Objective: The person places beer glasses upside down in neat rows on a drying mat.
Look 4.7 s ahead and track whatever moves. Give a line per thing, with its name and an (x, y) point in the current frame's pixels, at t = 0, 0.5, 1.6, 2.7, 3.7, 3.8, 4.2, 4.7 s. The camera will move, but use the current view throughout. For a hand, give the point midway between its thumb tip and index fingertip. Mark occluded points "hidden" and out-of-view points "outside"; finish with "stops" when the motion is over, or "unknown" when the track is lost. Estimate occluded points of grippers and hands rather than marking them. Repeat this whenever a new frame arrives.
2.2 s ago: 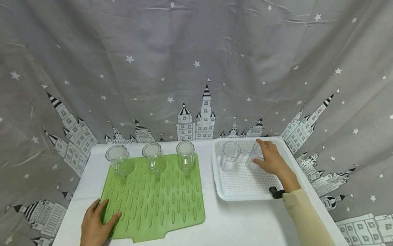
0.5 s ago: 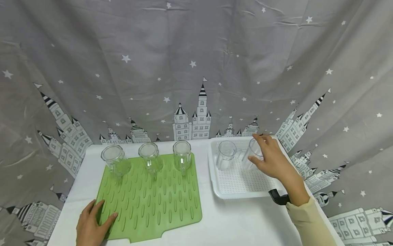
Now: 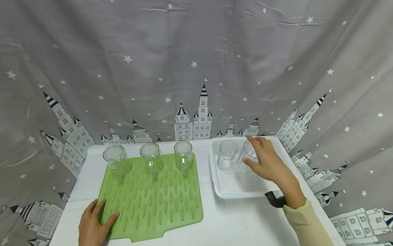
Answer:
clear beer glass with handle: (248, 156) (243, 157) (218, 161) (195, 170) (168, 180) (165, 181) (159, 184) (156, 183)
right hand: (238, 148) (231, 149) (206, 154) (180, 163) (152, 175) (150, 176) (143, 180) (141, 180)

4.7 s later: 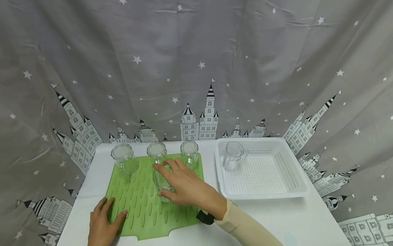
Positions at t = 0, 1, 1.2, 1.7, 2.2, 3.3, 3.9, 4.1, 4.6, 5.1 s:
clear beer glass with handle: (163, 182) (162, 185) (162, 186) (164, 186) (165, 187) (144, 198) (131, 194) (125, 192) (121, 189) (119, 189)
left hand: (113, 203) (163, 192) (164, 192) (161, 191) (151, 191) (138, 190) (126, 186) (119, 183) (112, 181) (111, 181)
right hand: (149, 179) (148, 183) (148, 184) (151, 181) (162, 176) (164, 174) (172, 173) (175, 172) (178, 172) (184, 169)

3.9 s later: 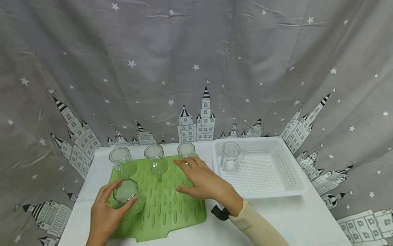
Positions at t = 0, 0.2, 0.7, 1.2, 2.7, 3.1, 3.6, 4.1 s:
clear beer glass with handle: (129, 196) (122, 194) (119, 192) stops
left hand: (123, 188) (116, 185) (110, 183) (109, 184) (96, 211) (97, 213) (106, 212) (113, 213)
right hand: (168, 174) (171, 173) (174, 173) (180, 170) (218, 149) stops

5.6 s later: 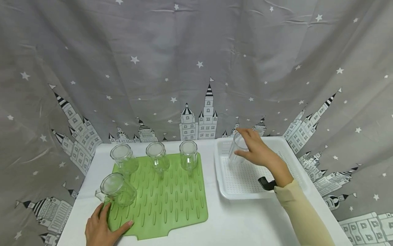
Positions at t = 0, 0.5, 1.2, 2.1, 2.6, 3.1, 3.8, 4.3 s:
clear beer glass with handle: (239, 146) (241, 146) (238, 147) (223, 151) (211, 155) (203, 159) (191, 165) (181, 170)
right hand: (228, 140) (231, 138) (228, 141) (210, 145) (199, 149) (190, 153) (176, 159) (166, 164)

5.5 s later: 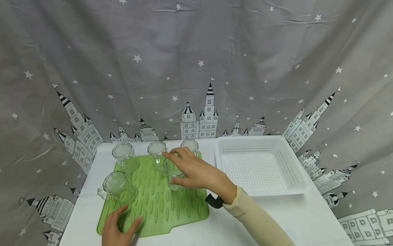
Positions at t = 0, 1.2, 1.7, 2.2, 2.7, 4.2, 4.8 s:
clear beer glass with handle: (174, 172) (170, 176) (172, 177) (172, 178) (176, 180) (165, 188) (165, 184)
left hand: (128, 210) (169, 183) (167, 183) (161, 184) (158, 185) (158, 181) (158, 178)
right hand: (159, 167) (155, 173) (157, 171) (165, 170) (177, 173) (180, 174) (183, 174)

